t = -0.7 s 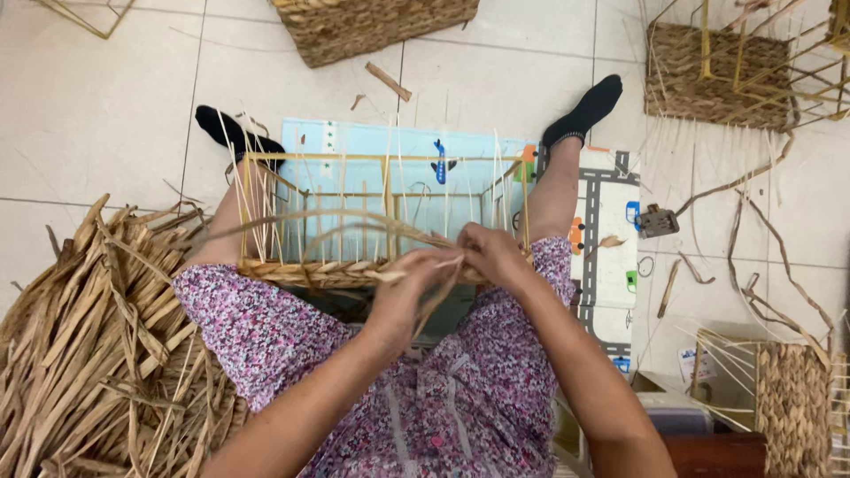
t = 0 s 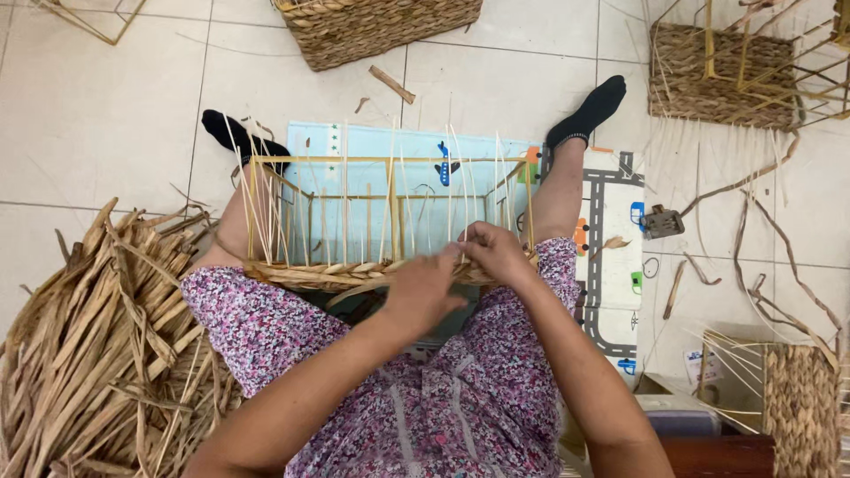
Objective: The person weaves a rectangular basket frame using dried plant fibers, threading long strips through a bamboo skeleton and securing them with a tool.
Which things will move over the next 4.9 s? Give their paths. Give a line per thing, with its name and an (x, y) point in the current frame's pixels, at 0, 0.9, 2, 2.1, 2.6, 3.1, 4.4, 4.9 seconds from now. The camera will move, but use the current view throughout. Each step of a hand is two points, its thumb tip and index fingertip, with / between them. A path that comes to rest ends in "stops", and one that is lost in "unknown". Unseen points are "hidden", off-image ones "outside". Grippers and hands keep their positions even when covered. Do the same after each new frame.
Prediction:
long dried fiber strip: (379, 281) (378, 217) (426, 261) (427, 265) (427, 270) (360, 294) (360, 282) (359, 295)
left hand: (452, 291)/(448, 253) (418, 258)/(423, 251) (413, 262)/(419, 254) (414, 262)/(416, 256) (433, 281)/(415, 271) (423, 280)/(426, 271) (421, 275)/(426, 263) (438, 285)/(427, 275)
right hand: (462, 246)/(464, 245) (449, 259)/(454, 257) (445, 250)/(442, 247) (446, 248)/(443, 245) stops

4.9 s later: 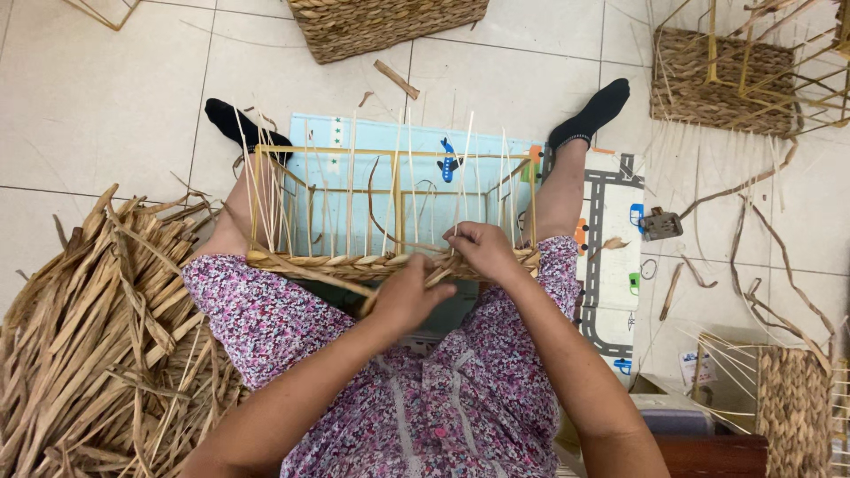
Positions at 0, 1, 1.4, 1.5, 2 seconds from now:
long dried fiber strip: (361, 289) (433, 258) (390, 259) (373, 249) (380, 223)
left hand: (441, 281)/(429, 271) (426, 256)/(428, 254) (369, 266)/(359, 246) (317, 253)/(301, 224) (413, 271)/(416, 259)
right hand: (452, 240)/(448, 237) (453, 243)/(457, 240) (435, 266)/(437, 259) (434, 265)/(437, 259) (437, 255)/(444, 252)

